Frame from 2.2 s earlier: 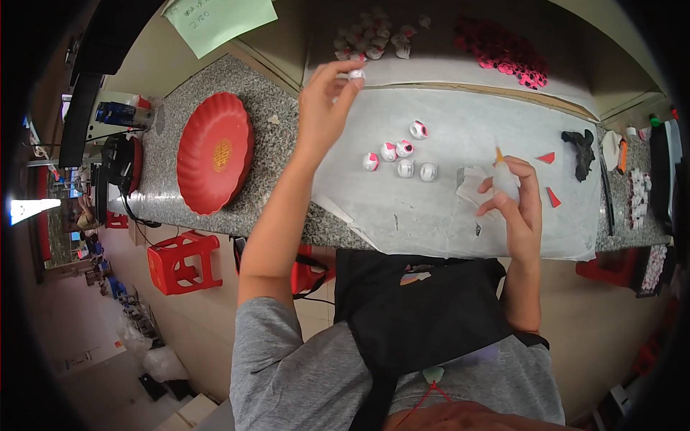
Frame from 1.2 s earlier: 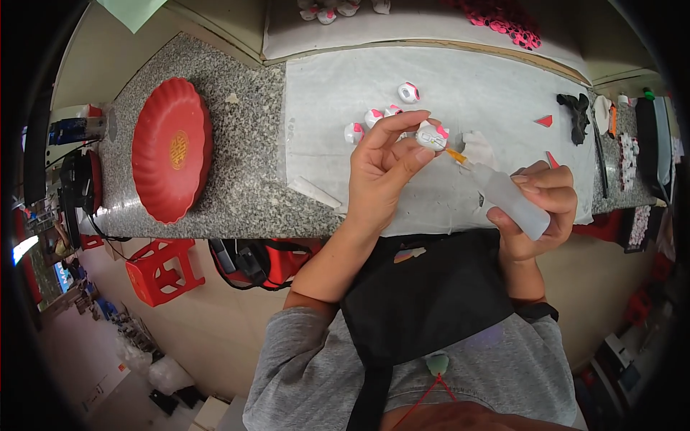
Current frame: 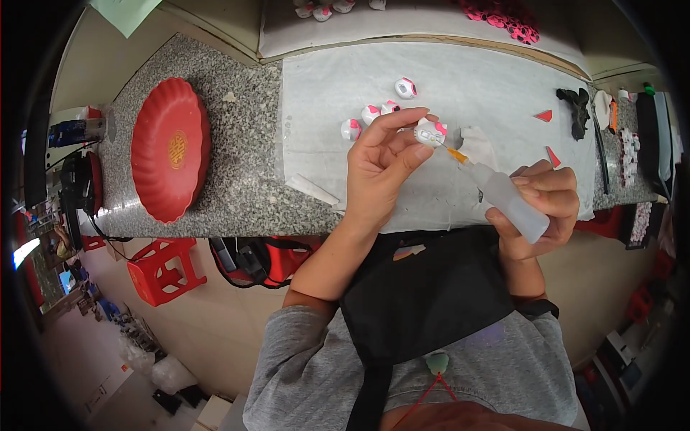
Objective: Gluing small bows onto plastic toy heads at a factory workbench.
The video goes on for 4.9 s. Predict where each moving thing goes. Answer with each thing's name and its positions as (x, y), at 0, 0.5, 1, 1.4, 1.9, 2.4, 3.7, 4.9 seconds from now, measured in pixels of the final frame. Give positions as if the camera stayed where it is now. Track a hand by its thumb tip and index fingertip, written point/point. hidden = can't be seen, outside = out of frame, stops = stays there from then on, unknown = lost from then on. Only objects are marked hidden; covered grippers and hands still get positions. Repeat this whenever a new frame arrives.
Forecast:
translucent glue bottle with orange nozzle: (508, 201) (502, 202) (540, 134) outside (476, 15) (526, 96) (504, 170) (496, 168)
white toy head with pink bow: (430, 131) (433, 136) (417, 125) (420, 122) (411, 121) (427, 128) (465, 154) (457, 166)
small pink and black bow-shaped piece: hidden hidden hidden hidden (454, 12) (494, 89) (478, 168) (457, 178)
left hand: (429, 152)/(421, 111) (433, 155)/(430, 120) (420, 146)/(405, 109) (417, 141)/(403, 105) (411, 140)/(397, 104) (427, 144)/(414, 107) (451, 170)/(455, 138) (450, 177)/(452, 149)
right hand: (478, 212)/(525, 192) (473, 213)/(517, 192) (521, 141)/(545, 119) (460, 1)/outside (461, 15)/(470, 10) (493, 95)/(498, 90) (472, 171)/(479, 151) (462, 177)/(460, 151)

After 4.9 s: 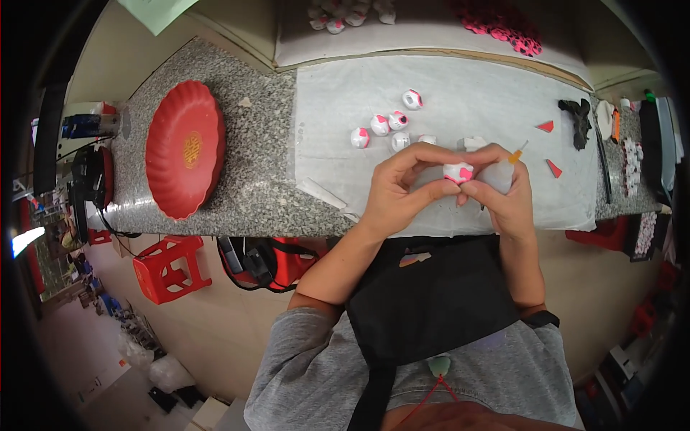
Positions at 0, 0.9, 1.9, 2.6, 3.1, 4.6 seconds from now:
translucent glue bottle with orange nozzle: (497, 176) (503, 170) (530, 202) (512, 214) (513, 214) (531, 174)
white toy head with pink bow: (458, 172) (368, 101) stops
white toy head with pink bow: hidden hidden (432, 140) (437, 147) (438, 148) (417, 133)
small pink and black bow-shaped piece: (457, 182) (370, 95) stops
left hand: (452, 183)/(455, 156) outside (435, 159)/(423, 122) (437, 166)/(428, 129) (438, 167)/(430, 129) (420, 153)/(405, 118)
right hand: (464, 184)/(462, 159) (483, 174)/(485, 139) (502, 211)/(544, 189) (483, 223)/(525, 202) (485, 223)/(528, 204) (508, 177)/(538, 155)

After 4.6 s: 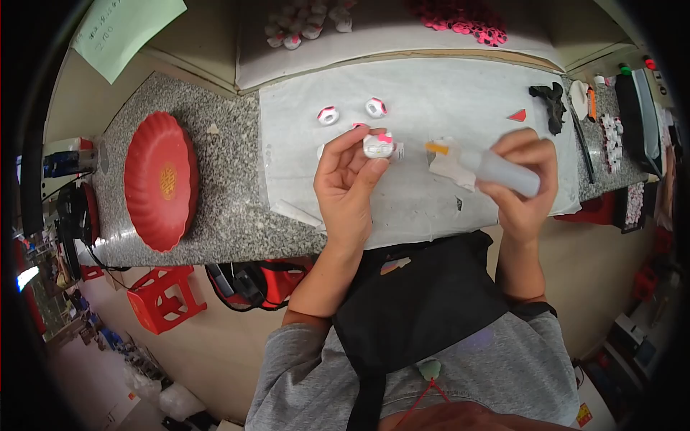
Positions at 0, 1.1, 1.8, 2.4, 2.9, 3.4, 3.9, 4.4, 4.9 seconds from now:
translucent glue bottle with orange nozzle: (500, 171) (472, 67) (485, 166) (468, 175) (467, 169) (465, 174) (467, 177) (439, 151) (467, 169)
white toy head with pink bow: (378, 144) (380, 148) (427, 161) (435, 174) (433, 172) (425, 175) (429, 177) (417, 139) (379, 129)
small pink and black bow-shaped piece: hidden (435, 66) (429, 175) (432, 184) (428, 184) (419, 184) (426, 186) (403, 159) (381, 134)
left hand: (384, 164)/(365, 131) (385, 165)/(366, 131) (415, 175)/(417, 148) (422, 189)/(424, 160) (421, 188)/(424, 162) (421, 190)/(422, 163) (422, 189)/(423, 164) (319, 37)/(313, 24) outside
right hand: (476, 178)/(506, 151) (446, 72)/(448, 67) (445, 177)/(450, 170) (433, 191)/(434, 160) (435, 188)/(431, 159) (436, 187)/(428, 162) (435, 189)/(430, 164) (425, 153)/(419, 128) (443, 175)/(447, 138)

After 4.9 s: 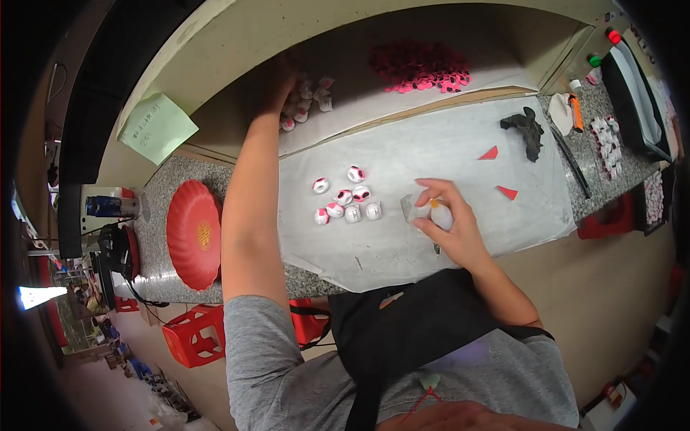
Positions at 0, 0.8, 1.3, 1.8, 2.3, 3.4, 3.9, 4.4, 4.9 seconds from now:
translucent glue bottle with orange nozzle: (441, 214) (499, 194) (454, 248) (447, 254) (455, 259) (452, 252) (432, 105) (437, 121) (434, 213)
white toy head with pink bow: hidden (393, 194) (389, 206) (393, 208) (400, 211) (401, 209) (384, 207) (366, 205) (387, 209)
small pink and black bow-shaped piece: hidden hidden hidden hidden hidden hidden hidden (398, 131) (391, 217)
left hand: (291, 60)/(292, 51) (395, 206)/(389, 183) (391, 220)/(380, 190) (394, 223)/(384, 193) (400, 227)/(392, 196) (403, 225)/(395, 198) unknown
right hand: (421, 222)/(419, 190) (494, 207)/(506, 188) (435, 260)/(466, 238) (427, 264)/(456, 245) (435, 266)/(464, 252) (433, 261)/(458, 242) (420, 117)/(422, 104) (412, 132)/(412, 127) (405, 219)/(408, 213)

